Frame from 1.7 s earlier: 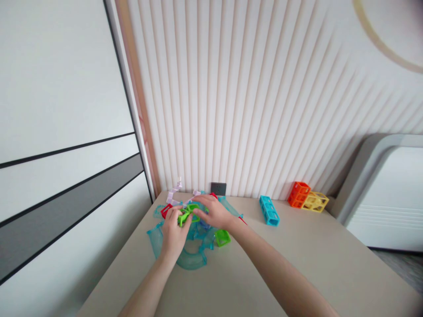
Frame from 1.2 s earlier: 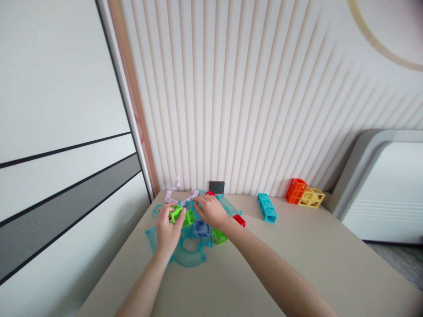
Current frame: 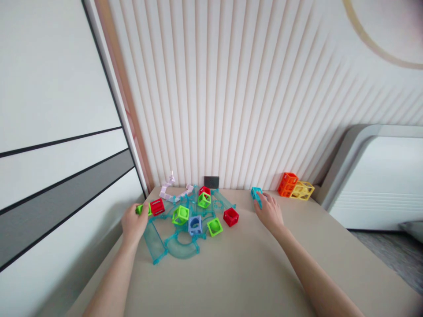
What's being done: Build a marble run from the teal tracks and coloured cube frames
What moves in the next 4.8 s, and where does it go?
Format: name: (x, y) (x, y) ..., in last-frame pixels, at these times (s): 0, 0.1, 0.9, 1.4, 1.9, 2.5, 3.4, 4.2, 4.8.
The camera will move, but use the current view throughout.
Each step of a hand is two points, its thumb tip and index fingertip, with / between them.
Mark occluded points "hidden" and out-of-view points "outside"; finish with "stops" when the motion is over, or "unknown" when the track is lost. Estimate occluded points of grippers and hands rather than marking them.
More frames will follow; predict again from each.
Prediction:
green cube frame: (143, 210) (147, 210) (158, 210) (154, 209) (151, 206) (140, 214) (141, 220) stops
cyan cube frame: (260, 203) (262, 205) (267, 206) (258, 208) (259, 209) (260, 210) (230, 244) (196, 192) (185, 190)
cyan cube frame: (258, 196) (259, 198) (259, 199) (250, 201) (250, 202) (250, 203) (215, 240) (188, 213) (182, 208)
cyan cube frame: (256, 191) (257, 192) (252, 192) (242, 194) (242, 195) (242, 196) (205, 238) (178, 222) (174, 218)
red cube frame: (157, 207) (160, 207) (168, 206) stops
left hand: (147, 203)/(145, 208) (149, 204)/(147, 207) (161, 210)/(161, 206) (158, 207)/(158, 206) (154, 205)/(151, 199) (144, 212)/(143, 209) (204, 242)/(210, 230) (185, 221)/(178, 209) (181, 217)/(174, 203)
right hand: (256, 200)/(255, 193) (258, 203)/(260, 197) (264, 203)/(264, 199) (256, 206)/(255, 201) (256, 207)/(255, 202) (256, 206)/(254, 202) (226, 249)/(221, 235) (194, 195)/(192, 188) (186, 187)/(183, 189)

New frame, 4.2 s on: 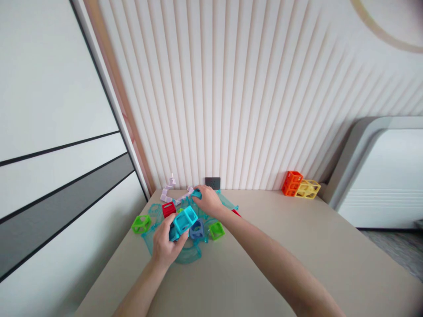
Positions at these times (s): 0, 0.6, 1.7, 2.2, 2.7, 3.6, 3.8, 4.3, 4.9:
cyan cube frame: (196, 195) (185, 193) stops
cyan cube frame: (188, 217) (182, 212) (197, 204) stops
cyan cube frame: (176, 229) (173, 225) (139, 252) (140, 253) stops
orange cube frame: (290, 191) (290, 191) (290, 191) (290, 191) (290, 190) (276, 192) (277, 195) (238, 194) (211, 221)
orange cube frame: (292, 184) (292, 184) (292, 184) (292, 184) (293, 184) (278, 186) (279, 188) (252, 188) (229, 221)
orange cube frame: (295, 176) (295, 176) (295, 176) (295, 176) (295, 177) (282, 178) (281, 181) (267, 184) (245, 221)
yellow cube frame: (303, 188) (303, 188) (303, 188) (303, 188) (303, 192) (286, 195) (286, 201) (246, 214) (209, 253)
yellow cube frame: hidden hidden hidden hidden hidden hidden hidden (260, 207) (226, 244)
yellow cube frame: (313, 189) (313, 189) (313, 189) hidden hidden hidden hidden (256, 224) (223, 263)
left hand: (185, 226)/(178, 213) (181, 221)/(174, 207) (145, 243)/(142, 243) unknown
right hand: (194, 197)/(193, 190) (186, 190)/(182, 192) (196, 209)/(196, 197) (299, 190)/(298, 181) (311, 194)/(310, 186) (291, 198)/(290, 193) (288, 197)/(289, 196) (260, 203)/(260, 202) (226, 230)/(220, 224)

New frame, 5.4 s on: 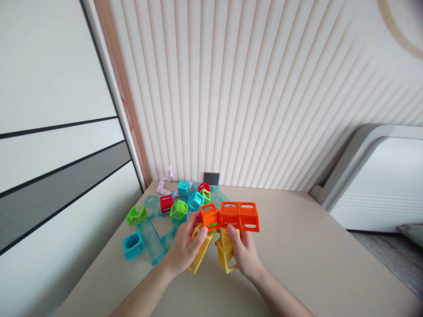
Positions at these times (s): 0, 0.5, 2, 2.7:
orange cube frame: (210, 217) (171, 172) (192, 178) (192, 178)
orange cube frame: (229, 215) (236, 205) (230, 217) (228, 220)
orange cube frame: (249, 217) (254, 206) (248, 216) (247, 218)
yellow cube frame: (200, 247) (166, 196) (177, 188) (182, 177)
yellow cube frame: (227, 239) (232, 227) (230, 239) (230, 241)
yellow cube frame: (227, 261) (235, 248) (241, 261) (244, 263)
left hand: (207, 224)/(211, 214) (172, 178)/(170, 179) (187, 176)/(189, 169) (189, 165)/(183, 170)
right hand: (229, 223)/(222, 223) (236, 211)/(230, 213) (229, 225)/(223, 224) (228, 229)/(221, 226)

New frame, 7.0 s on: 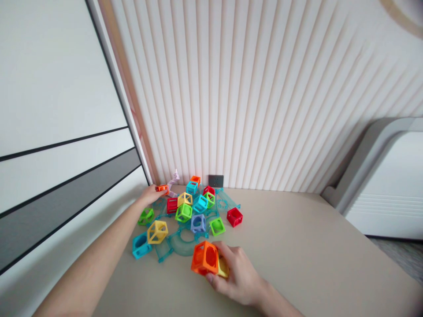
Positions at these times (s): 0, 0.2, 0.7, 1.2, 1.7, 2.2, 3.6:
orange cube frame: (205, 259) (205, 259) (216, 238) (234, 225) (226, 232) (230, 198) hidden
yellow cube frame: (223, 267) (222, 267) (221, 263) (223, 248) (219, 249) (218, 234) (216, 205)
yellow cube frame: hidden hidden (228, 286) (227, 278) (222, 268) (219, 259) (224, 276)
left hand: (167, 191)/(161, 191) (168, 193)/(163, 190) (165, 180)/(166, 176) (225, 261)/(215, 224) (223, 249)/(227, 231) (215, 234)/(212, 220) (226, 259)/(231, 248)
right hand: (207, 275)/(208, 259) (206, 276)/(209, 260) (217, 248)/(213, 233) (232, 236)/(230, 217) (224, 245)/(228, 225) (228, 203)/(231, 201) (217, 216)/(215, 208)

